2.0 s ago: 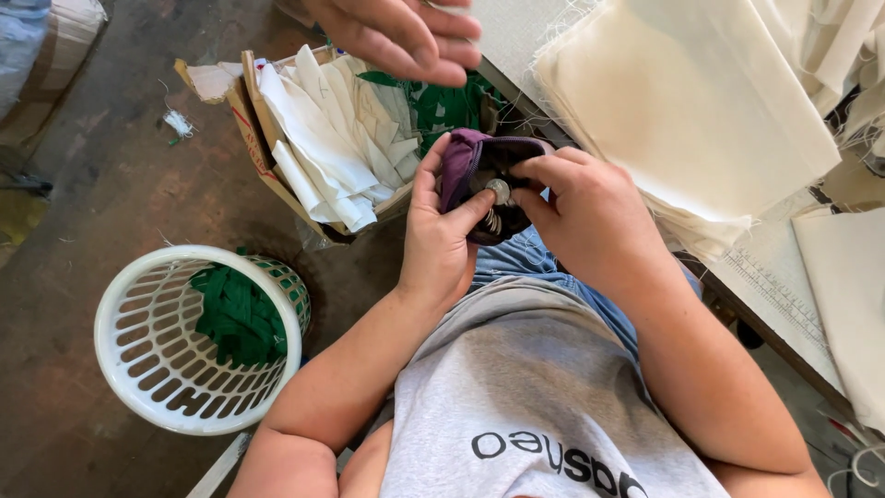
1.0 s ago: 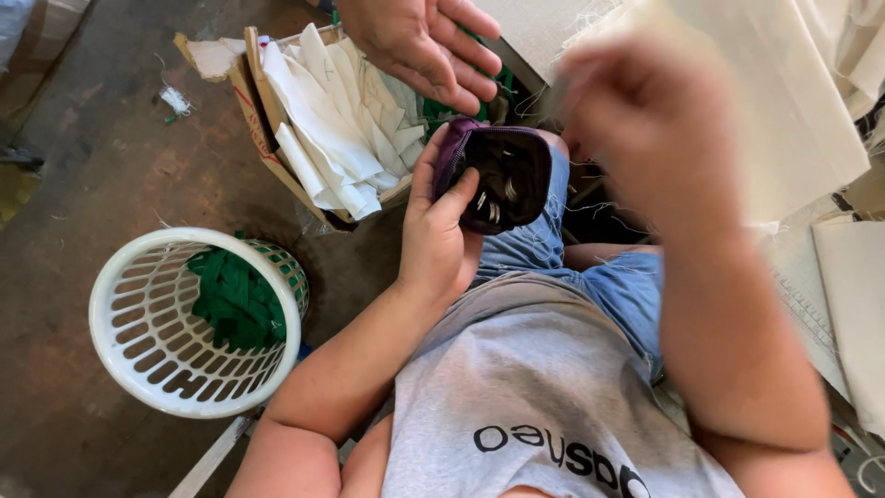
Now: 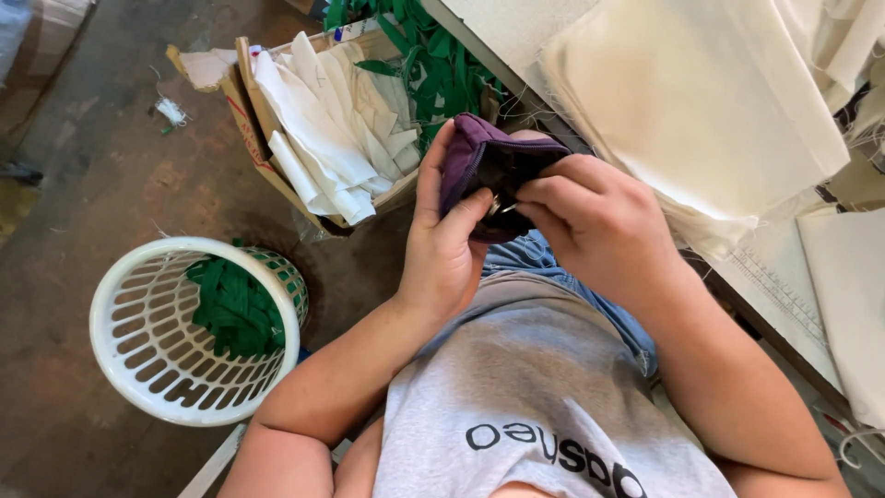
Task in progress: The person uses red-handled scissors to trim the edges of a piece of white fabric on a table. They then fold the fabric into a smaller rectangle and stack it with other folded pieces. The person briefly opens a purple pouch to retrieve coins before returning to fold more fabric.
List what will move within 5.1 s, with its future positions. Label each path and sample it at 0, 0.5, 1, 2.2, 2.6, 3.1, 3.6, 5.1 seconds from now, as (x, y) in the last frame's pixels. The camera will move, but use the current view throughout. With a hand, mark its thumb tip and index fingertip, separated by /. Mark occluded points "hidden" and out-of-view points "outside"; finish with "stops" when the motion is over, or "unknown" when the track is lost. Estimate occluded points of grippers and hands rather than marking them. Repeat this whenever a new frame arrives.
purple coin pouch: (494, 174) (501, 190) (491, 227) (549, 231) (565, 227) (590, 224) (584, 225) (528, 215)
silver coin: (509, 208) (537, 222) outside hidden hidden hidden hidden hidden
left hand: (485, 191)/(448, 125) (494, 203)/(456, 130) (505, 238)/(467, 163) (547, 181)/(539, 172) (597, 259)/(536, 170) (611, 261)/(550, 152) (593, 257)/(551, 156) (546, 244)/(525, 164)
right hand: (523, 196)/(524, 196) (547, 231)/(554, 224) outside (566, 320)/(591, 258) (572, 300)/(559, 284) (599, 267)/(604, 216) (562, 266)/(562, 231) (535, 252)/(533, 215)

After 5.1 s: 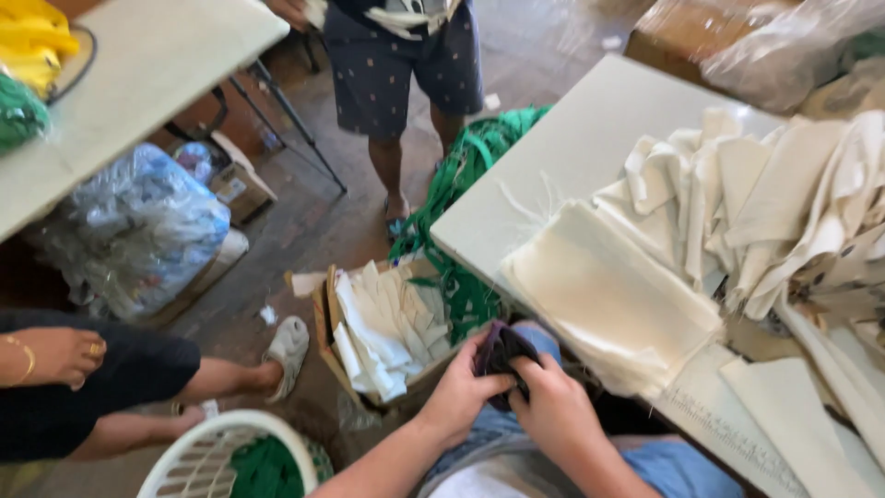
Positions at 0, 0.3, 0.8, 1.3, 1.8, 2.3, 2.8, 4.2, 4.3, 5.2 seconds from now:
purple coin pouch: (503, 362) (490, 357) (513, 278) (518, 264) (525, 257) (523, 239) (489, 346) outside outside (592, 497)
small bunch of silver coins: hidden hidden (525, 269) (530, 253) (544, 244) (596, 206) (637, 176) hidden hidden hidden
left hand: (512, 378)/(498, 327) (490, 352)/(485, 325) (505, 280)/(481, 237) (512, 284)/(483, 233) (520, 274)/(490, 224) (519, 255)/(487, 209) (493, 345)/(490, 317) outside/(638, 475) outside/(611, 462) (588, 480)/(570, 413)
right hand: (515, 394)/(510, 365) (503, 373)/(500, 362) (537, 278)/(533, 280) (540, 263)/(530, 258) (551, 234)/(546, 252) (542, 224)/(531, 220) (634, 176)/(627, 176) outside outside outside

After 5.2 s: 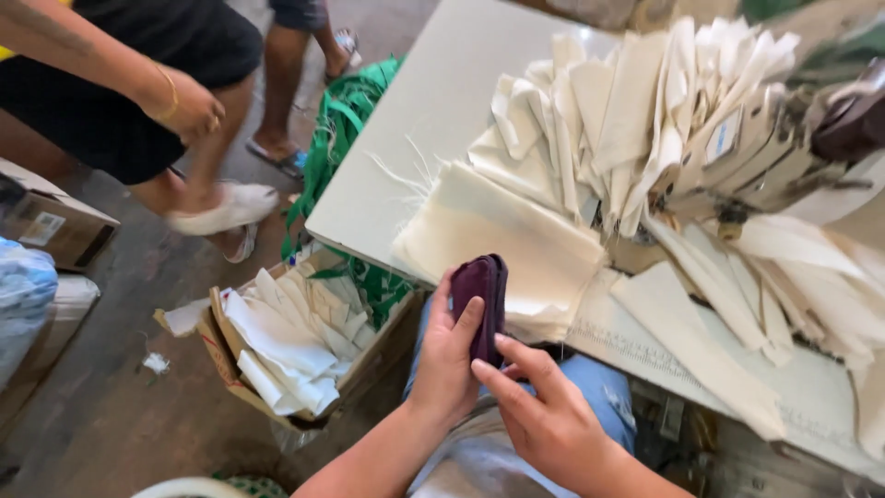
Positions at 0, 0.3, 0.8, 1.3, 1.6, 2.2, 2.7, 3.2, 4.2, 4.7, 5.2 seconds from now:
purple coin pouch: (478, 310) (466, 296) (470, 293) (406, 401) (390, 474) (439, 396) hidden hidden hidden hidden hidden
folded white fabric piece: (694, 346) (694, 346) (694, 346) (694, 346) (694, 346) (694, 346) (694, 346) (694, 346) (691, 268) (676, 249) (693, 237)
left hand: (473, 299)/(458, 268) (461, 282)/(430, 251) (472, 297)/(429, 250) (413, 421)/(416, 356) (396, 496)/(398, 455) (438, 416)/(438, 377) (438, 376)/(446, 369) (456, 364)/(463, 364) (560, 234)/(546, 167) (613, 218)/(595, 161) (601, 234)/(612, 150)
right hand: (501, 391)/(478, 366) (464, 394)/(486, 364) (492, 358)/(475, 347) (422, 366)/(410, 354) (436, 425)/(428, 423) (458, 388)/(458, 372) (443, 367)/(450, 364) (428, 360)/(436, 359) (698, 317)/(690, 304) (656, 278)/(684, 254) (705, 265)/(703, 263)

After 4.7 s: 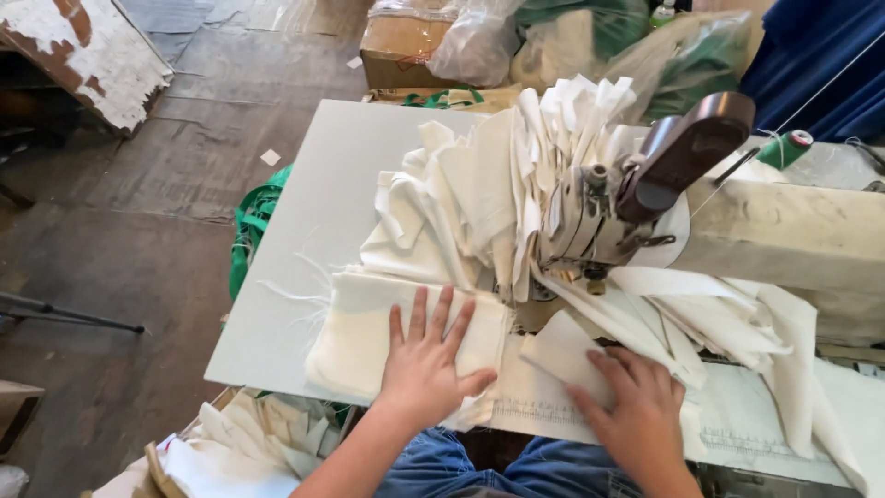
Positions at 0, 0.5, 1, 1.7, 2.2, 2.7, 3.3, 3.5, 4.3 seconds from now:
folded white fabric piece: (581, 360) (583, 370) (625, 375) (476, 466) (522, 456) (546, 454) (478, 414) (480, 375) outside
left hand: (498, 367)/(470, 297) (502, 367)/(482, 284) (514, 396)/(484, 309) outside outside/(456, 481) unknown
right hand: (573, 391)/(593, 356) (612, 374)/(610, 367) (646, 409)/(641, 390) (478, 459)/(473, 451) (539, 463)/(531, 455) (598, 426)/(577, 424) (548, 398)/(551, 379) (549, 394)/(551, 357) outside/(384, 493)

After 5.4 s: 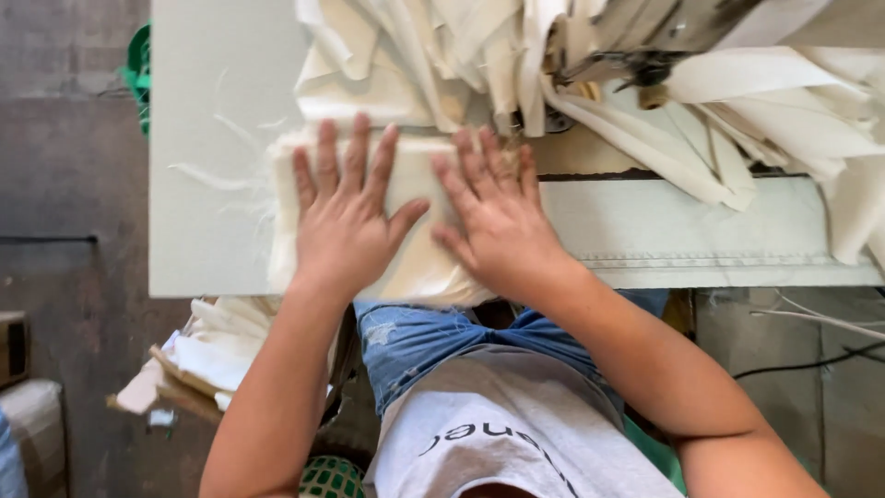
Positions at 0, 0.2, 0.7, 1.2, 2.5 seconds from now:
folded white fabric piece: (857, 201) (857, 201) outside (601, 276) (339, 416)
left hand: (424, 202)/(389, 124) (441, 228)/(392, 145) (492, 271)/(432, 168) (526, 307)/(509, 251) (304, 364)/(312, 350)
right hand: (433, 222)/(442, 151) (614, 195)/(619, 170) outside (682, 265)/(699, 242) (420, 461)/(387, 376)

